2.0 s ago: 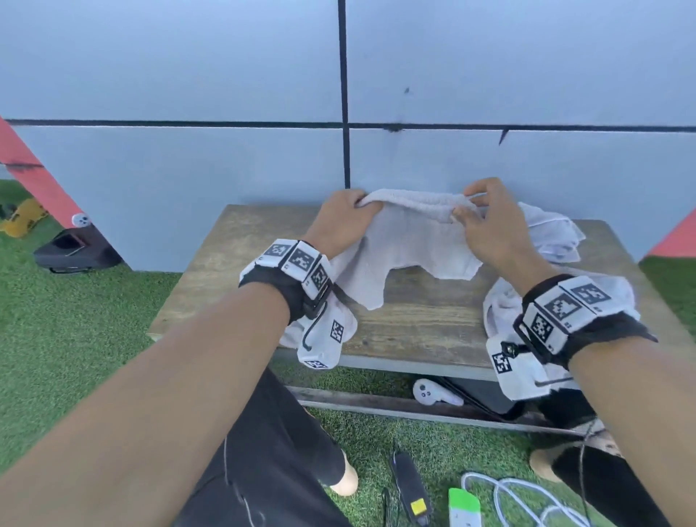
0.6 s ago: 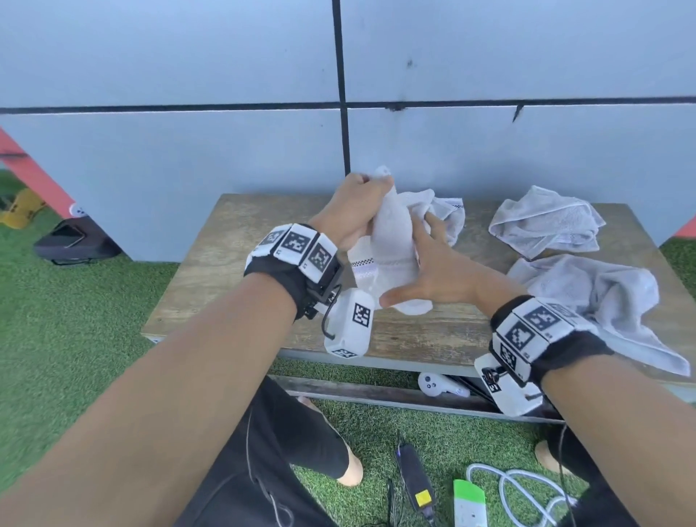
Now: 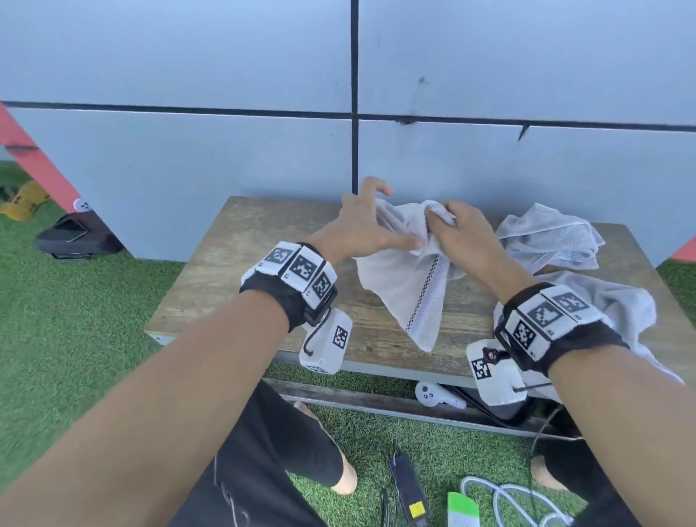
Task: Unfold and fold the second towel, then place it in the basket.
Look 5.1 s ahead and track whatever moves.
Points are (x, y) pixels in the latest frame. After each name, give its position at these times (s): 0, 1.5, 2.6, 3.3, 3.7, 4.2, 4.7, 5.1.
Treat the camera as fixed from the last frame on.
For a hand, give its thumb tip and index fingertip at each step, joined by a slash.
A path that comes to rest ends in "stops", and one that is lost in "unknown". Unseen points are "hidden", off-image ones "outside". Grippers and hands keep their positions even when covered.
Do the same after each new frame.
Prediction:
light grey towel with checkered stripe: (411, 266) (398, 269) (387, 303) (366, 257) (307, 145) (311, 143) (322, 155) (319, 162)
left hand: (423, 242)/(389, 192) (396, 215)/(390, 212) (349, 270)/(336, 283) (357, 226)/(335, 239) (267, 125)/(265, 141) (254, 103)/(255, 116) (254, 132)/(257, 143) (240, 147)/(246, 157)
right hand: (427, 211)/(433, 228) (398, 265)/(419, 246) (452, 294)/(442, 292) (387, 237)/(381, 237) (360, 127)/(353, 129) (361, 103)/(356, 107) (371, 122)/(374, 125) (395, 143)/(394, 148)

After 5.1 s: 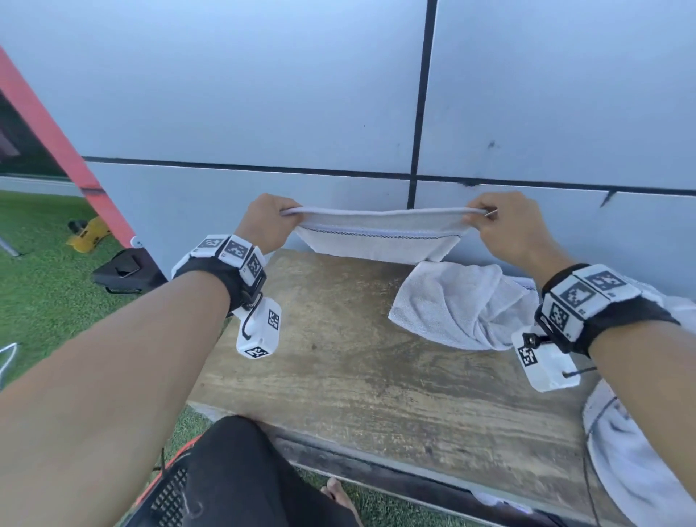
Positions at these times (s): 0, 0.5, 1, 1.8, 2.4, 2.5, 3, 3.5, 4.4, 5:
light grey towel with checkered stripe: (381, 234) (405, 279) (406, 375) (393, 318) (389, 326) (389, 322) (397, 317) (417, 355) (430, 396) (405, 391)
left hand: (298, 216)/(303, 225) (295, 238)/(249, 263) (329, 371)/(305, 368) (323, 254)/(320, 263) (344, 272)/(340, 273) (341, 269)/(340, 268) (338, 285)/(338, 278) (346, 340)/(344, 335) (434, 383)/(436, 365) (476, 388)/(470, 384)
right hand: (468, 216)/(467, 222) (542, 243)/(537, 255) (514, 369)/(509, 373) (443, 243)/(450, 251) (428, 267)/(428, 273) (424, 260)/(426, 263) (450, 298)/(449, 296) (511, 352)/(514, 349) (476, 417)/(477, 417) (502, 401)/(500, 398)

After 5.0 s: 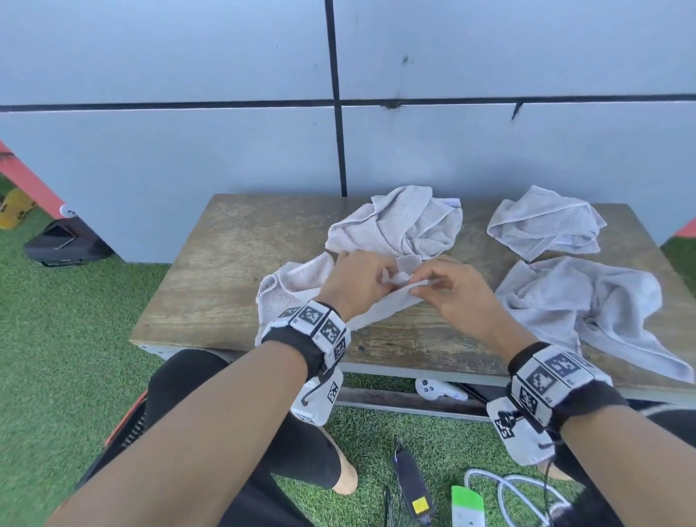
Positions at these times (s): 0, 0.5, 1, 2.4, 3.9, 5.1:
light grey towel with checkered stripe: (332, 296) (341, 293) (343, 294) (414, 281) (382, 210) (398, 327)
left hand: (393, 285)/(389, 284) (407, 271)/(404, 274) (401, 278)/(411, 285) (412, 250)/(401, 234) (286, 151)/(282, 152) (310, 335)/(310, 339)
right hand: (412, 291)/(410, 288) (414, 286)/(421, 275) (413, 285)/(425, 278) (427, 210)/(437, 206) (498, 109)/(508, 98) (500, 331)/(499, 334)

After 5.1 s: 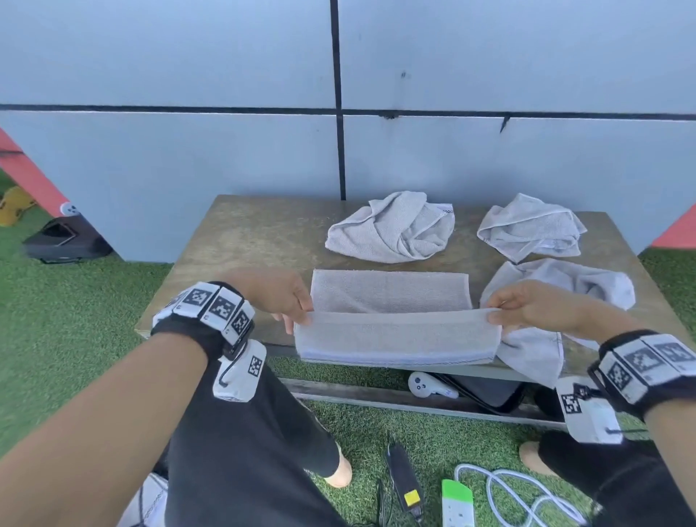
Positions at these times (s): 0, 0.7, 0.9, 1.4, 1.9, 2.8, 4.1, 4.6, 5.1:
light grey towel with checkered stripe: (394, 317) (390, 306) (390, 307) (387, 235) (379, 295) (378, 300) (378, 300) (382, 307) (434, 307)
left hand: (312, 323)/(312, 327) (321, 272)/(320, 267) (322, 273)/(320, 273) (309, 216)/(311, 214) (303, 311)/(292, 310) (345, 286)/(347, 266) (338, 297)/(302, 269) (332, 301)/(311, 278) (443, 318)/(423, 279)
right hand: (486, 321)/(486, 324) (457, 277)/(457, 269) (454, 279)/(455, 278) (473, 224)/(468, 219) (463, 319)/(466, 321) (402, 292)/(406, 266) (408, 300)/(419, 272) (422, 288)/(422, 279) (452, 303)/(454, 301)

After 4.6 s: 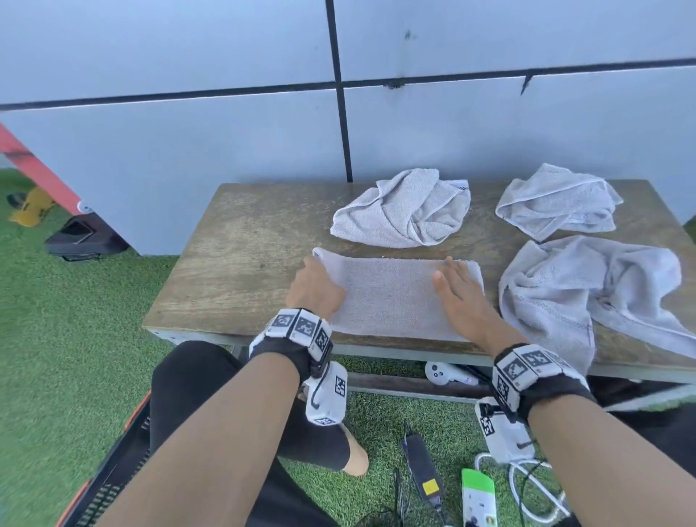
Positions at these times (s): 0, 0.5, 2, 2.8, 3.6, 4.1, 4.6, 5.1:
light grey towel with checkered stripe: (391, 296) (449, 295) (432, 298) (398, 300) (22, 445) (155, 446) (168, 439) (157, 446)
left hand: (338, 291)/(315, 268) (458, 307)/(436, 265) (421, 294)/(421, 264) (394, 292)/(385, 274) (30, 458)/(24, 458) (173, 457)/(167, 458) (194, 460)/(190, 454) (171, 447)/(177, 447)
right hand: (434, 274)/(435, 264) (468, 289)/(470, 287) (445, 290)/(459, 261) (410, 291)/(438, 294) (56, 405)/(58, 360) (173, 424)/(173, 390) (179, 424)/(184, 412) (129, 417)/(136, 411)

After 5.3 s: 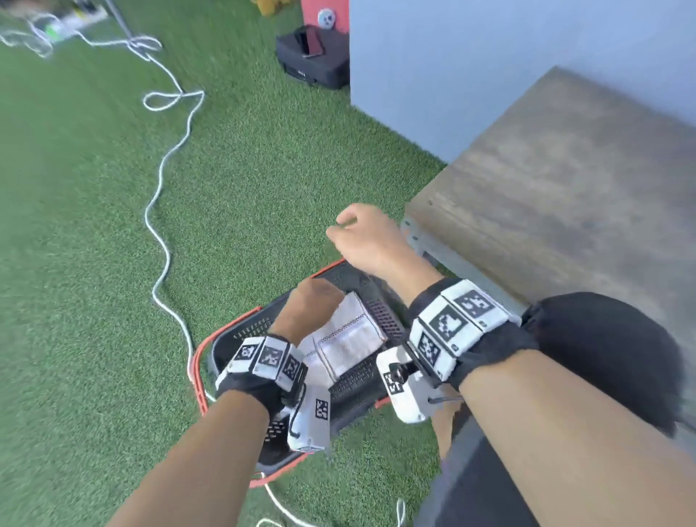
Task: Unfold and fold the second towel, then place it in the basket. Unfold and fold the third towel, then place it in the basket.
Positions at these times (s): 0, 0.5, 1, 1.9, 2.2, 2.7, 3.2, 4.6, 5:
left hand: (337, 296)/(338, 308) outside/(679, 195) outside outside outside/(662, 210) outside outside outside unknown
right hand: (332, 226)/(338, 225) outside outside outside outside outside outside outside unknown

